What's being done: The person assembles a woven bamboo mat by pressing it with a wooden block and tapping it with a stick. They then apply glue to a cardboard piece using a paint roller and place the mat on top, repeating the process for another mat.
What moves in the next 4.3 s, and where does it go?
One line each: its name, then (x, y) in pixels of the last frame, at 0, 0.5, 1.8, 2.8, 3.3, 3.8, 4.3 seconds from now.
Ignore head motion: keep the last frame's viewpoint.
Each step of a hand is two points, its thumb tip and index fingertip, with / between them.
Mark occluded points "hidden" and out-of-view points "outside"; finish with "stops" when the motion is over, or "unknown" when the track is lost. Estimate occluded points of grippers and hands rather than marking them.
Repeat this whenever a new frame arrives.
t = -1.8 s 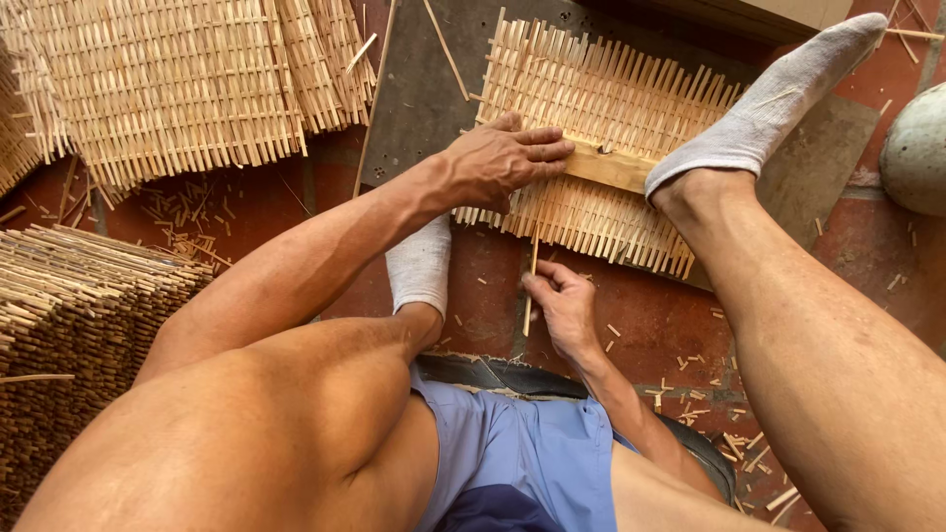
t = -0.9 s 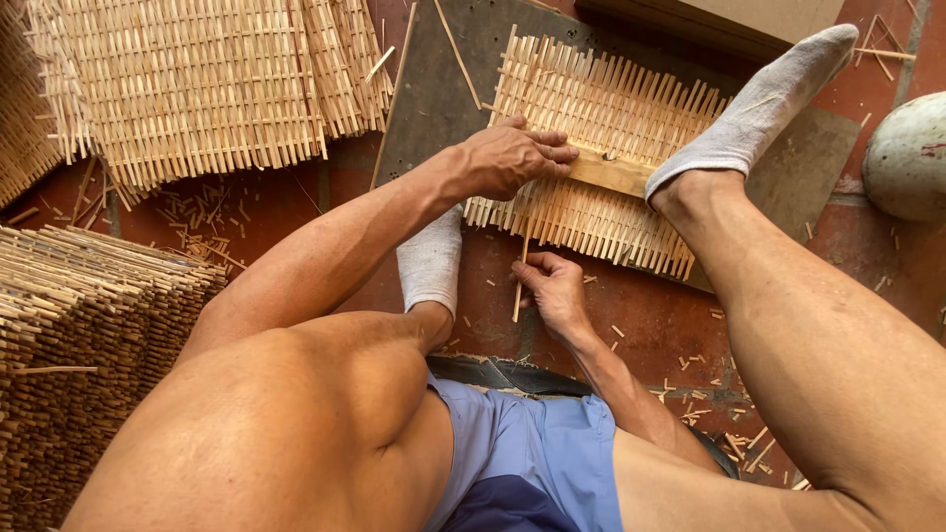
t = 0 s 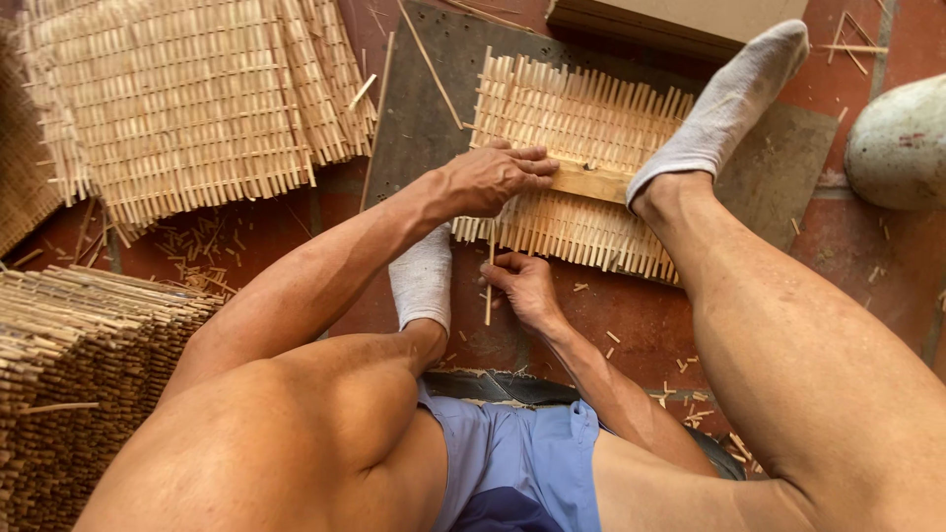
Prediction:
flat bamboo stick: (489, 282) (530, 299) (547, 301) (530, 292) (517, 296) (503, 296) (484, 289)
left hand: (500, 179)/(556, 178) (512, 215)/(554, 179) (530, 205)/(549, 176) (511, 182)/(544, 177) (463, 225)/(457, 213) (472, 194)/(490, 172) (473, 190)/(488, 179)
right hand: (481, 264)/(480, 265) (523, 280)/(521, 277) (544, 287)/(542, 283) (529, 280)/(525, 279) (516, 279)/(511, 279) (497, 282)/(494, 281) (481, 275)/(479, 275)

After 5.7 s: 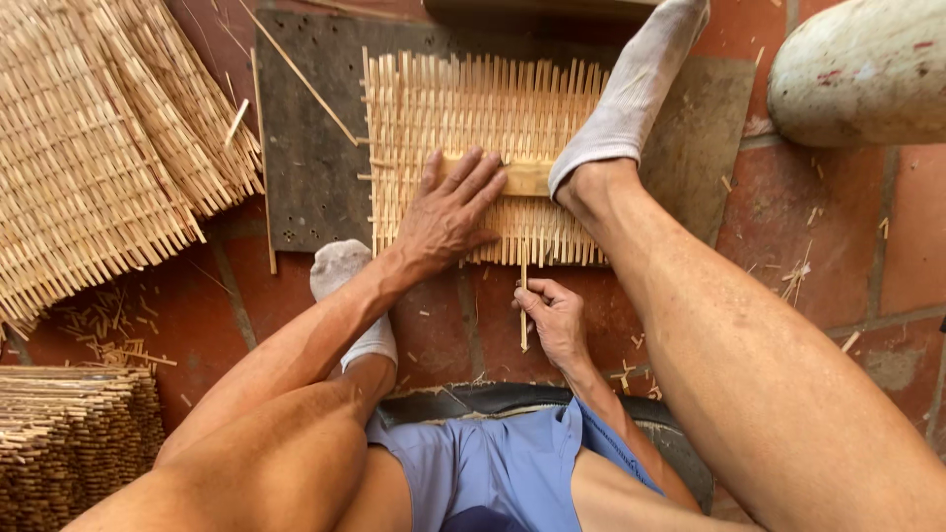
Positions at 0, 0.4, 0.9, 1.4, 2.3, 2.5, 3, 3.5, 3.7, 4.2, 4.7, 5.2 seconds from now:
wooden block: (514, 177) (514, 177) (514, 177) (514, 177) (514, 177) (514, 177) (514, 177) (514, 177) (514, 177) (514, 177) (506, 178) (406, 139)
flat bamboo stick: (523, 304) (560, 302) (556, 304) (578, 304) (605, 306) (605, 305) (626, 331) (650, 314) stops
left hand: (499, 242)/(504, 169) (532, 245)/(543, 162) (530, 243)/(543, 166) (516, 242)/(556, 209) (517, 230)/(562, 216) (521, 234)/(562, 216) (520, 225)/(565, 214) (524, 224)/(568, 212) (525, 221)/(569, 211) (521, 221)/(564, 208) (527, 185)/(533, 189) (393, 171)/(376, 162)
right hand: (517, 290)/(516, 284) (558, 293)/(557, 287) (554, 287)/(551, 283) (579, 293)/(577, 291) (557, 161)/(559, 161) (554, 146)/(557, 144) (557, 135)/(558, 130) (560, 127)/(560, 120) (561, 127)/(560, 118) (560, 120)/(559, 107) (606, 180)/(605, 160) (655, 304)/(659, 290)

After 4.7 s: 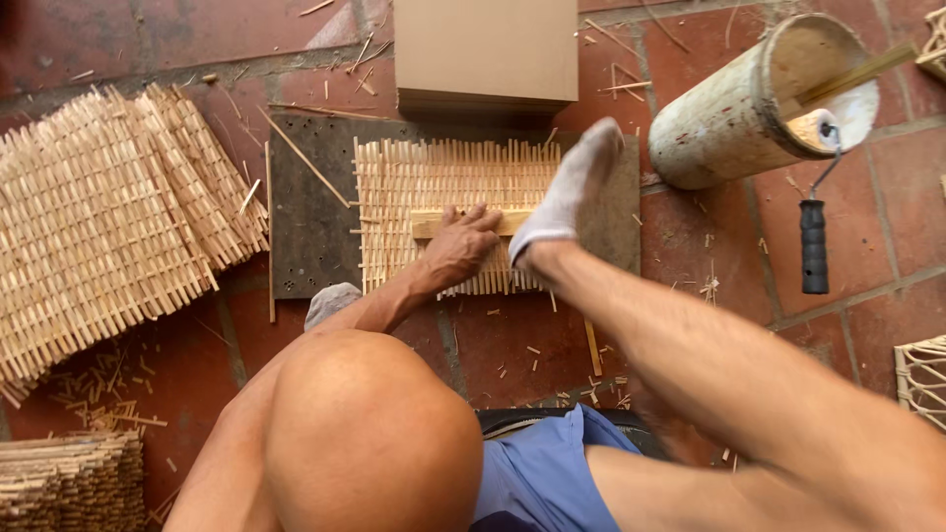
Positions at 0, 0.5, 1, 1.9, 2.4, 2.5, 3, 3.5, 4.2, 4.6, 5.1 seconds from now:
wooden block: (470, 223) (392, 195) (294, 247) stops
paint roller with black handle: (813, 199) (813, 199) (813, 199) (817, 95) (898, 79) (898, 85) (861, 133) (827, 149) (675, 21) (519, 15) (599, 3)
left hand: (487, 242)/(492, 246) (375, 235)/(361, 227) (313, 282)/(293, 271) (351, 276)/(335, 285) (350, 282)/(335, 287) (351, 282)/(336, 286) (357, 281)/(343, 284) (356, 287)/(344, 289) (382, 293)/(370, 295) (382, 299)/(371, 302) (383, 305)/(373, 305)
right hand: (549, 229)/(546, 215) (612, 339)/(613, 328) (687, 315)/(692, 311) (788, 126)/(790, 134) (859, 134)/(868, 128) (861, 138)/(870, 133) (811, 194)/(826, 181) (807, 205)/(784, 203) (700, 92)/(689, 85) (566, 65)/(557, 31) (627, 43)/(625, 28)

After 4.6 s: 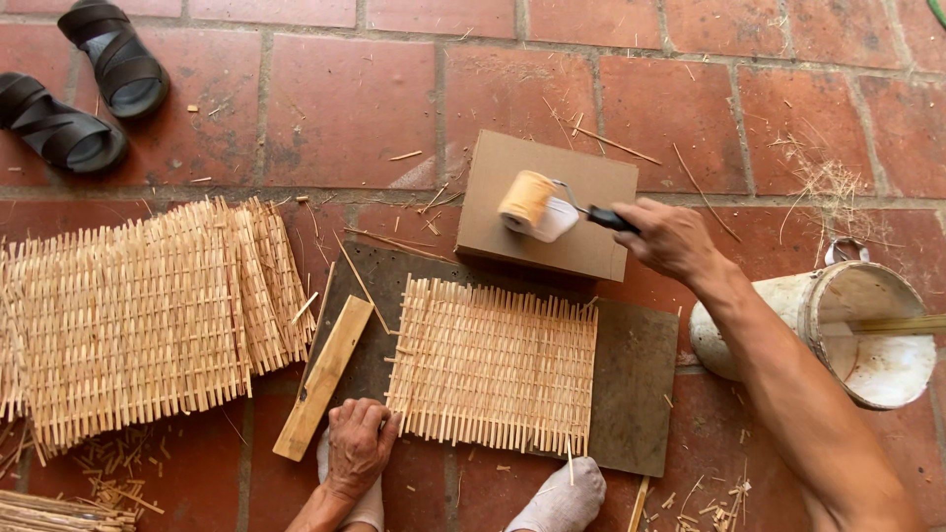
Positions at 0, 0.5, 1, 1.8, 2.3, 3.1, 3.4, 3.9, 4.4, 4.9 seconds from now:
paint roller with black handle: (579, 211) (658, 216) (647, 188) (626, 235) (572, 226) (500, 252) (515, 256) (688, 202) (652, 228) (693, 227)
left hand: (398, 415)/(387, 417) (398, 420)/(388, 419) (399, 422)/(389, 420) (397, 423)/(386, 420) (397, 420)/(384, 417) (403, 419)/(394, 421) (403, 422)/(393, 422) (452, 288)/(437, 255) (470, 255)/(445, 250) (490, 279)/(491, 267)
right hand: (618, 238)/(614, 208) (680, 229)/(680, 214) (664, 198)/(660, 187) (627, 272)/(631, 273) (573, 250)/(571, 265) (482, 276)/(488, 284) (514, 287)/(515, 289) (684, 251)/(698, 256) (626, 255)/(633, 271) (714, 255)/(722, 247)

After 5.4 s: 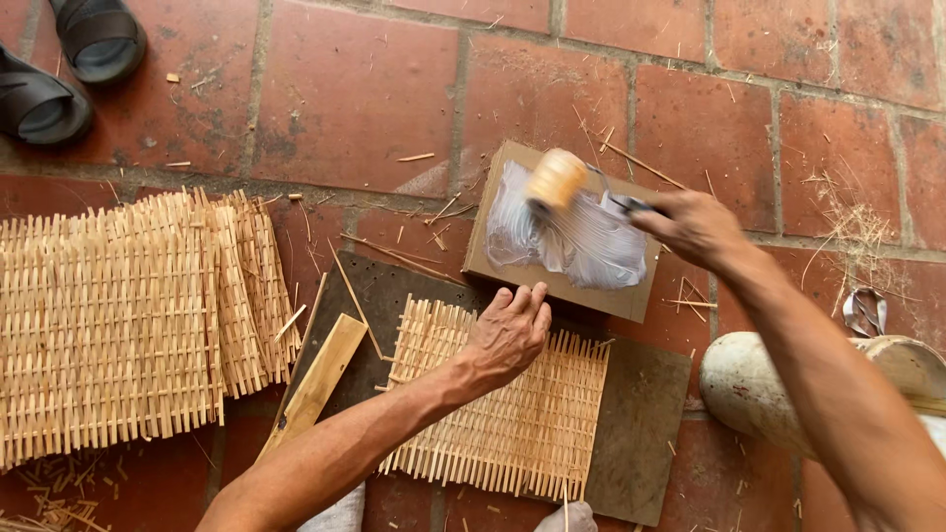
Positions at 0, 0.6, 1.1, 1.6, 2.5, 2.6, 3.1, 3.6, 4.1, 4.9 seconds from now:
paint roller with black handle: (605, 195) (764, 240) (564, 149) (731, 193) (741, 243) (688, 237) (527, 194) (733, 265) (497, 211) (632, 262)
left hand: (532, 320)/(530, 301) (535, 321)/(524, 322) (533, 322)/(521, 329) (542, 325)/(523, 335) (535, 320)/(519, 329) (535, 321)/(519, 331) (534, 321)/(519, 330) (529, 327)/(519, 328) (528, 331)/(521, 327) (492, 388)/(490, 377)
right hand: (639, 220)/(639, 219) (786, 256)/(800, 256) (602, 162)/(615, 165) (755, 206)/(774, 213) (769, 255)/(784, 257) (714, 243)/(725, 242) (566, 204)/(574, 213) (766, 280)/(777, 280) (538, 221)/(548, 226) (661, 272)/(674, 269)

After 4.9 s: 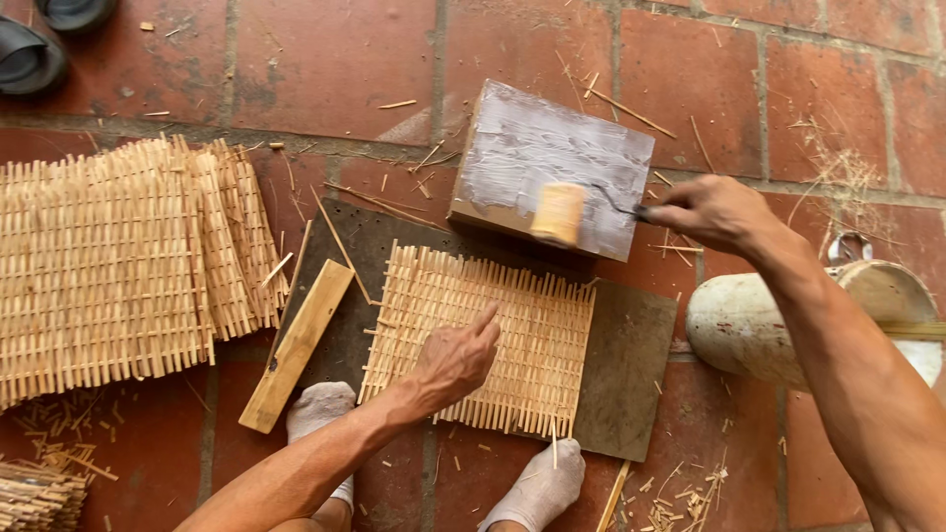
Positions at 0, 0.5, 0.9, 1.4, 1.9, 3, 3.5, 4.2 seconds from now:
paint roller with black handle: (618, 208) (552, 195) (728, 248) (480, 193) (724, 259) (741, 220) (533, 141) (760, 192)
left hand: (482, 338)/(480, 329) (480, 384)/(462, 384) (406, 429)/(390, 430) (400, 427)/(383, 429) (402, 434)/(387, 435) (400, 433)/(383, 434) stops
right hand: (646, 215)/(659, 215) (583, 206)/(593, 209) (759, 263)/(771, 261) (516, 198)/(521, 199) (750, 271)/(758, 271) (771, 224)/(792, 227) (562, 145)/(569, 157) (791, 194)/(812, 207)

